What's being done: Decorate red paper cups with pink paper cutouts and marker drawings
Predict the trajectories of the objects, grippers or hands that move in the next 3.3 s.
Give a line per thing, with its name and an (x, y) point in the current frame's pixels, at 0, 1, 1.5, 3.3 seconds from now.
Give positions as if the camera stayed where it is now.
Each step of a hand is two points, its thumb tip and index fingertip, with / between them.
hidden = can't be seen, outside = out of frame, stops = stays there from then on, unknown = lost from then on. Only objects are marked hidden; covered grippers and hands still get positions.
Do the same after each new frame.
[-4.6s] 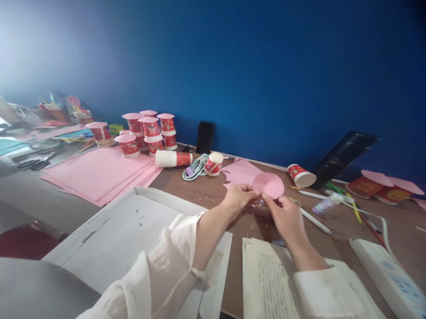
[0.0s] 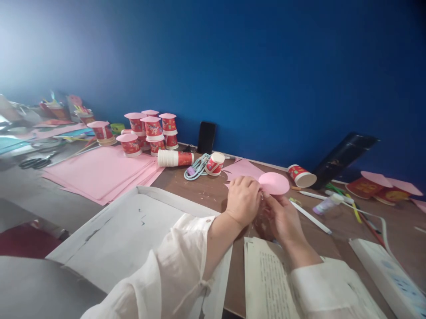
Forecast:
red paper cup: (215, 163) (215, 163) (215, 163) (237, 174)
left hand: (260, 190)/(260, 190) (259, 183)/(256, 187) (269, 191)/(262, 193) (234, 164)/(236, 170)
right hand: (263, 191)/(262, 186) (275, 187)/(272, 190) (272, 190)/(277, 193) (276, 191)/(279, 196)

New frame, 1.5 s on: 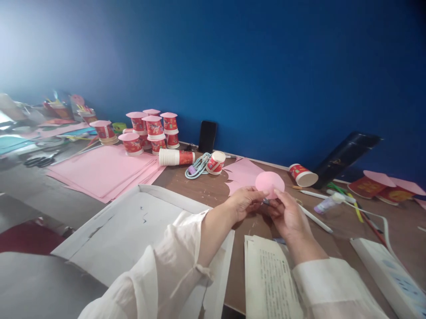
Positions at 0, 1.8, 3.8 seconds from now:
round pink paper cutout: (270, 184) (276, 186) (283, 197)
red paper cup: (216, 162) (238, 173) (250, 192)
left hand: (270, 190)/(263, 192) (235, 163)/(237, 169) (253, 197)/(249, 181)
right hand: (273, 189)/(278, 193) (277, 190)/(281, 195) (302, 194)/(302, 189)

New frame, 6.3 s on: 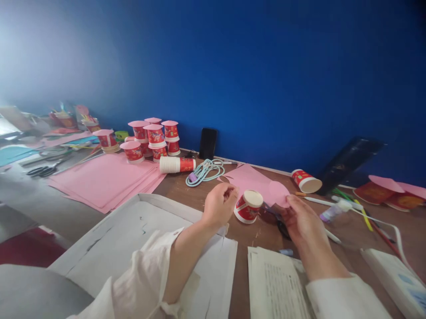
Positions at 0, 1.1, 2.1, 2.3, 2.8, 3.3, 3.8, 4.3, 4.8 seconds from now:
purple glue stick: (335, 210) (316, 194) (261, 203) (264, 204) (288, 206) (294, 200) (286, 200) (291, 200) (284, 201)
left hand: (237, 190)/(236, 194) (232, 194)/(234, 188) (256, 201)/(250, 193) (253, 197)/(251, 195) (260, 204)/(257, 194) (263, 219)/(237, 184) (261, 217)/(249, 198) (257, 214)/(247, 194) (255, 213)/(247, 193)
right hand: (283, 195)/(284, 195) (313, 192)/(316, 185) (260, 208)/(259, 204) (259, 212)/(265, 194) (275, 200)/(272, 191) (278, 195)/(273, 202) (266, 198)/(266, 211) (274, 196)/(271, 206) (268, 199)/(269, 212)

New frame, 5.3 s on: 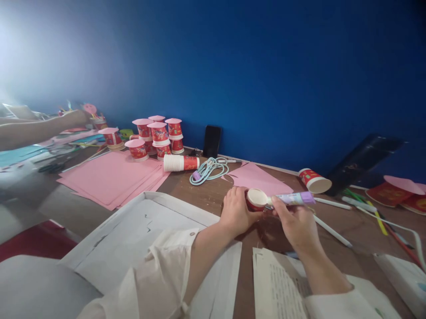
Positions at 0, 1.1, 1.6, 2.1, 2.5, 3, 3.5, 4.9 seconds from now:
red paper cup: (256, 201) (255, 206) (256, 207) (254, 204) (254, 205) (254, 209) stops
left hand: (266, 212)/(249, 193) (268, 224)/(249, 189) (265, 223)/(251, 188) (261, 218)/(251, 190) (264, 221)/(250, 195) (267, 233)/(246, 185) (261, 229)/(249, 188) (255, 222)/(250, 190)
right hand: (271, 197)/(273, 210) (277, 198)/(278, 210) (280, 198)/(283, 217) (273, 200)/(276, 210) (271, 198)/(273, 210) (279, 198)/(280, 214) (275, 201)/(275, 212) (273, 202)/(273, 210)

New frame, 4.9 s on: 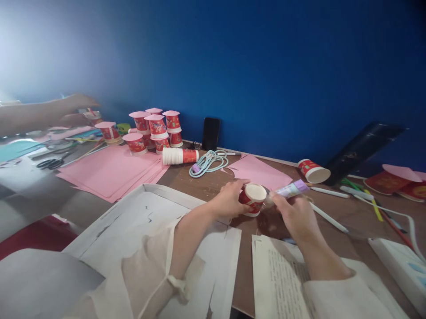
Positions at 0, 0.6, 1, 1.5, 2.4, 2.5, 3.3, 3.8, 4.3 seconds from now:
left hand: (254, 210)/(250, 181) (261, 214)/(248, 192) (263, 221)/(250, 186) (262, 213)/(251, 192) (261, 211)/(252, 191) (260, 213)/(255, 191) (260, 218)/(249, 183) (260, 217)/(250, 193) (260, 216)/(251, 193)

